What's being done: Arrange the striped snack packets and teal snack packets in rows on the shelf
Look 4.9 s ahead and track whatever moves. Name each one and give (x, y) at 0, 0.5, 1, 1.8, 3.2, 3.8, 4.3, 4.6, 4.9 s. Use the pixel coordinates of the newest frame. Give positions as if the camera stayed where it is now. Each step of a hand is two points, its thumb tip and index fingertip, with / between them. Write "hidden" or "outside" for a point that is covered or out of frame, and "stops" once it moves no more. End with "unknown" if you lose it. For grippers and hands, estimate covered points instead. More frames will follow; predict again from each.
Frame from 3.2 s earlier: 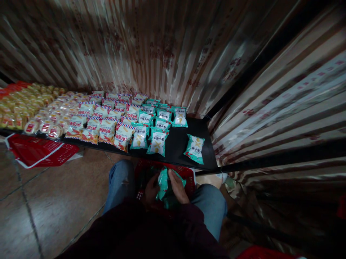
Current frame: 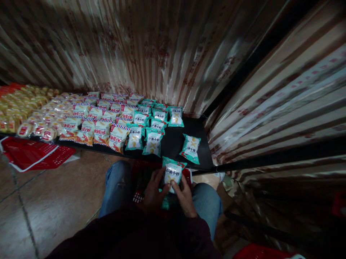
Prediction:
teal and white snack packet: (172, 175) (174, 165) (174, 160) (178, 151) (177, 138) (177, 132) (177, 128) (177, 125) (176, 123)
teal snack packet with round yellow crackers pictured: (190, 148) (190, 148) (190, 148) (190, 148) (190, 148) (200, 141) (201, 140) stops
left hand: (167, 184)/(165, 168) (169, 173)/(166, 160) (168, 170)/(166, 157) (170, 165)/(171, 152) (173, 154)/(172, 141) (174, 146)/(173, 135) (178, 139)/(173, 131) (178, 135)/(174, 128) (177, 134)/(174, 126)
right hand: (172, 180)/(174, 170) (174, 169)/(176, 160) (177, 163)/(180, 153) (181, 156)/(185, 150) (180, 143)/(184, 139) (182, 138)/(183, 133) (181, 134)/(184, 128) (181, 130)/(185, 124) (180, 129)/(184, 124)

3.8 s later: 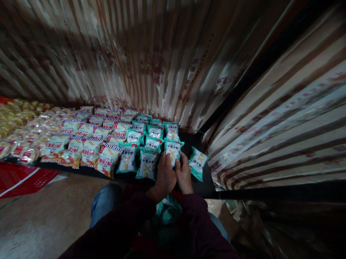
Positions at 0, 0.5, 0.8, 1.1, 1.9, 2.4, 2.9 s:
teal and white snack packet: (173, 152) (173, 147) (173, 143) stops
left hand: (170, 168)/(168, 155) (174, 160)/(168, 150) (174, 155)/(169, 146) (173, 154)/(170, 144) (171, 157)/(167, 144) stops
right hand: (178, 160)/(179, 153) (177, 154)/(180, 147) (177, 149)/(181, 142) (176, 148)/(180, 141) (176, 138)/(180, 136) (176, 138)/(178, 137) (176, 139)/(181, 136)

